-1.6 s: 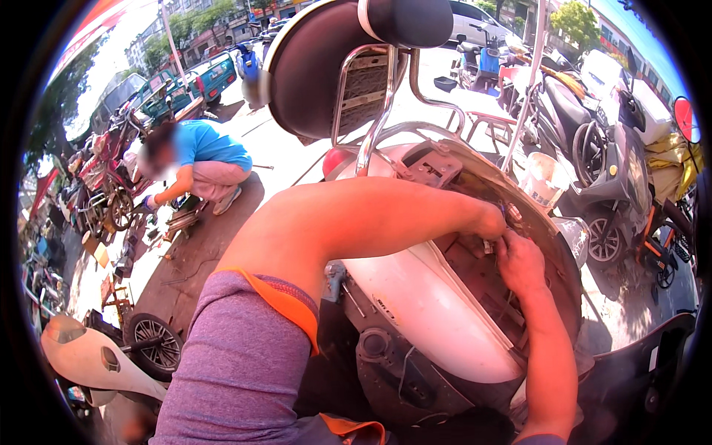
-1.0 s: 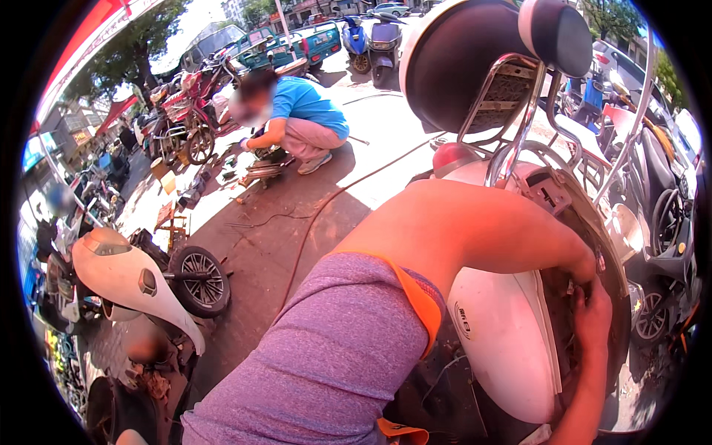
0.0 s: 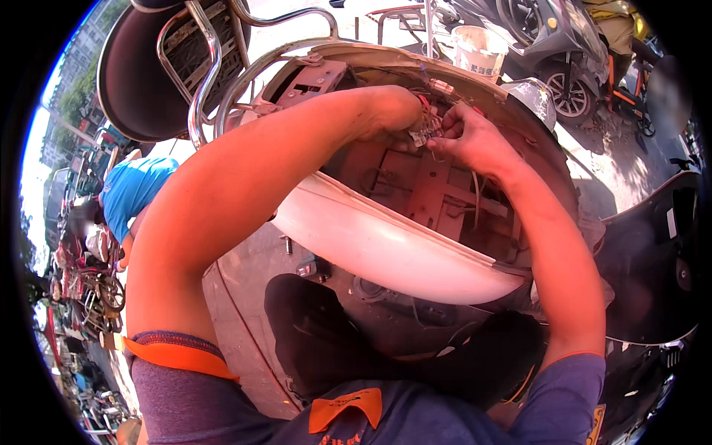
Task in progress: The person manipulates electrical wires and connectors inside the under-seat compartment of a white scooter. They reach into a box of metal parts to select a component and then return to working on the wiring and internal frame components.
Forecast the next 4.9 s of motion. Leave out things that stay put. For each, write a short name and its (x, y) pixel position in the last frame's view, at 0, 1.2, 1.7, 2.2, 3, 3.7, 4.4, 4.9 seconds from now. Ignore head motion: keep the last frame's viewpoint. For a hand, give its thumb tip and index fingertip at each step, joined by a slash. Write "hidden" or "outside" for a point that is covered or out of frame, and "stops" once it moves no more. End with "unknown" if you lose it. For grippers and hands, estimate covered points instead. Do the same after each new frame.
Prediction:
wire bundle with white plastic connectors: (425, 129) (427, 124) (428, 119) (420, 135) (416, 135) (447, 134) hidden hidden
left hand: (420, 131)/(429, 134) (402, 101)/(401, 106) (390, 91)/(390, 86) (398, 132)/(411, 119) (410, 119)/(414, 115) (427, 128)/(425, 134) (427, 130)/(431, 123) (428, 132)/(431, 122)
right hand: (430, 146)/(445, 131) (433, 138)/(440, 114) (439, 139)/(445, 118) (433, 164)/(436, 124) (416, 153)/(422, 120) (441, 149)/(438, 112) (450, 138)/(452, 124) (460, 123)/(458, 120)

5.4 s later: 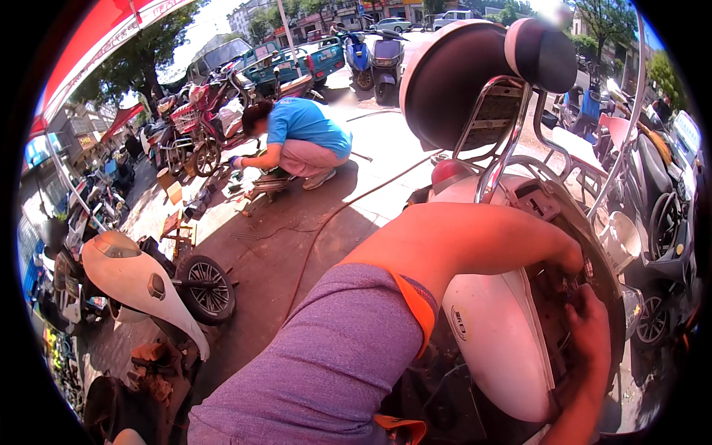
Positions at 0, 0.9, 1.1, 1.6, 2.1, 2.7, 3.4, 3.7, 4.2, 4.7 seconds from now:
left hand: (557, 292)/(561, 283) (569, 279)/(569, 283) (569, 278)/(569, 282) (570, 278)/(570, 282) (574, 281)/(572, 286) (563, 291)/(574, 287) unknown
right hand: (570, 308)/(577, 307) (571, 295)/(573, 298) (571, 296)/(575, 297) (574, 297)/(579, 293) (575, 298)/(577, 292) (578, 299)/(582, 290) stops

